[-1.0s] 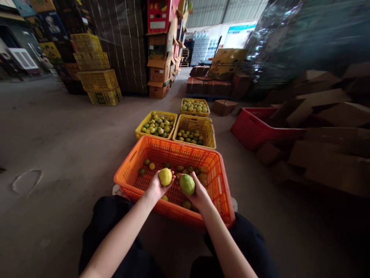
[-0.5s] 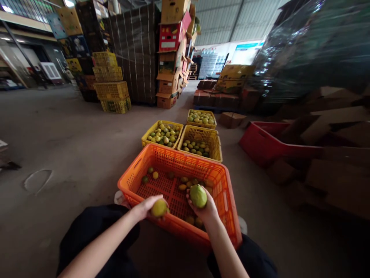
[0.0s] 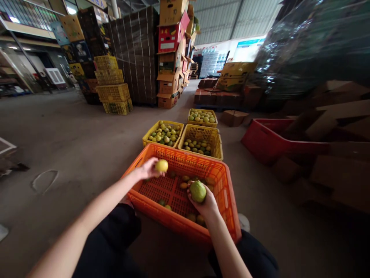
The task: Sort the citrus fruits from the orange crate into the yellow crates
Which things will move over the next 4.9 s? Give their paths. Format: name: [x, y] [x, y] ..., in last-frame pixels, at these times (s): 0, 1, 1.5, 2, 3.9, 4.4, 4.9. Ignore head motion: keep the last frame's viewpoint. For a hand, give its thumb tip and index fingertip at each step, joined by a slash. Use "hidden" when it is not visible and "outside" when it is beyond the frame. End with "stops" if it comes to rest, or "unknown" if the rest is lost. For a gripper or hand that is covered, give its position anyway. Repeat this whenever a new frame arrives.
light green lemon: [198, 192] [180, 202] hidden hidden hidden hidden hidden
bumpy green lemon: hidden hidden hidden hidden [225, 183] [241, 190] [226, 187]
left hand: [155, 156]/[162, 163] [148, 201]/[146, 198] [154, 202]/[152, 198] [150, 208]/[151, 202] unknown
right hand: [198, 185]/[193, 182] [180, 195]/[177, 193] unknown

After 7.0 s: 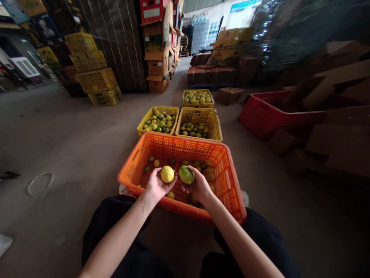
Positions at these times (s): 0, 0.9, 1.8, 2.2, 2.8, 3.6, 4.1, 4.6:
bumpy green lemon: [186, 175] [195, 179] [195, 184] [195, 184] [193, 174] [192, 171] [192, 173] [193, 176]
yellow lemon: [167, 175] [168, 177] [172, 186] [172, 186] [172, 175] [171, 172] [172, 174] [173, 176]
left hand: [162, 168]/[167, 167] [168, 165]/[172, 163] [174, 170]/[180, 179] [174, 170]/[179, 178] [167, 167]/[175, 163] [166, 167]/[172, 165] [169, 168]/[174, 165] [169, 169]/[175, 165]
right hand: [188, 167]/[180, 169] [195, 164]/[188, 169] [193, 169]/[187, 175] [193, 169]/[188, 174] [196, 166]/[189, 162] stops

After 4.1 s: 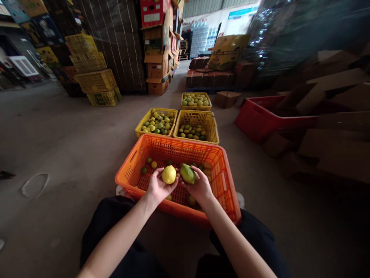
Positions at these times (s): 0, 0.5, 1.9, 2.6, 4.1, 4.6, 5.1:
bumpy green lemon: [188, 174] [189, 177] [190, 178] [188, 175] [190, 177] [191, 184] [189, 187]
yellow lemon: [169, 175] [169, 177] [170, 181] [169, 182] [169, 183] [166, 185] [165, 186]
left hand: [165, 169]/[171, 166] [166, 169]/[172, 166] [169, 172]/[173, 169] [166, 173]/[170, 171] [168, 173]/[171, 171] [167, 170]/[171, 173] [167, 171]/[170, 175]
right hand: [190, 167]/[185, 165] [191, 168]/[186, 165] [190, 168]/[188, 168] [191, 169]/[187, 167] [190, 169]/[186, 166] [189, 168]/[185, 173] [187, 169]/[182, 176]

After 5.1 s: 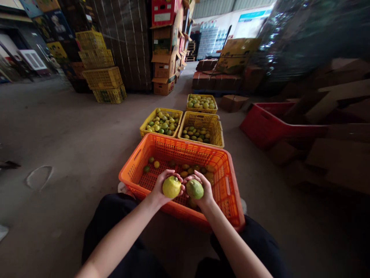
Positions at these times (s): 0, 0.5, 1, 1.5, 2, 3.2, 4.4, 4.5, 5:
bumpy green lemon: [195, 189] [194, 189] [192, 188] [188, 177] [191, 180] [191, 176] [194, 175] [195, 176] [202, 176]
yellow lemon: [171, 187] [172, 186] [170, 185] [169, 175] [170, 177] [169, 174] [178, 173] [175, 174] [184, 193]
left hand: [174, 172]/[176, 176] [174, 171]/[177, 176] [172, 173]/[175, 173] [165, 170]/[169, 167] [170, 167]/[174, 166] [167, 168]/[174, 164] [174, 169]/[175, 164] [173, 166]/[176, 164] [185, 182]/[191, 187]
right hand: [194, 171]/[189, 178] [194, 171]/[188, 178] [190, 173]/[187, 177] [191, 171]/[188, 172] [192, 170]/[188, 170] [193, 172]/[188, 165] [194, 171]/[194, 167] [195, 171]/[196, 168] [206, 170]/[200, 164]

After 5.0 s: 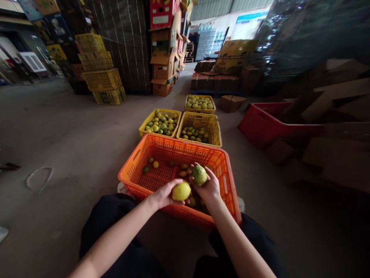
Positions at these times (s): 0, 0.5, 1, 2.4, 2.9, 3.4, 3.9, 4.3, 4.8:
bumpy green lemon: [199, 175] [205, 178] [197, 178] [210, 180] [206, 180] [202, 179] [199, 180] stops
yellow lemon: [181, 191] [169, 184] [168, 175] [192, 175] [187, 177] [183, 178] [178, 183] [176, 177] [181, 178]
left hand: [182, 180]/[188, 185] [168, 173]/[174, 178] [164, 167]/[168, 161] [188, 166]/[193, 164] [184, 168]/[188, 165] [181, 168]/[186, 166] [175, 173]/[180, 170] [172, 169]/[177, 164] [178, 169]/[184, 165]
right hand: [202, 168]/[197, 162] [208, 169]/[203, 165] [201, 171]/[197, 164] [216, 172]/[214, 167] [211, 172]/[208, 167] [208, 173]/[204, 165] [204, 174]/[199, 166] stops

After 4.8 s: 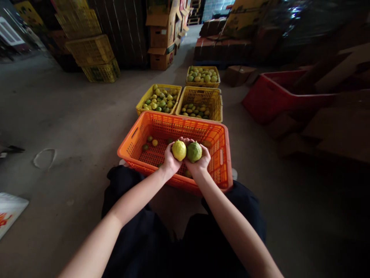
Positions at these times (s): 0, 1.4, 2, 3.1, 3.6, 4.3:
yellow lemon: [179, 151] [185, 146] [183, 148] [170, 150] [170, 150] [170, 147]
left hand: [176, 142]/[182, 138] [182, 137]/[184, 136] [179, 141]/[182, 138] [166, 143]/[170, 139] [168, 145]/[173, 141] [167, 138]/[173, 138]
right hand: [200, 145]/[197, 141] [204, 145]/[200, 141] [202, 145]/[199, 141] [194, 143]/[190, 140] [194, 143]/[187, 141] [194, 140]/[189, 140]

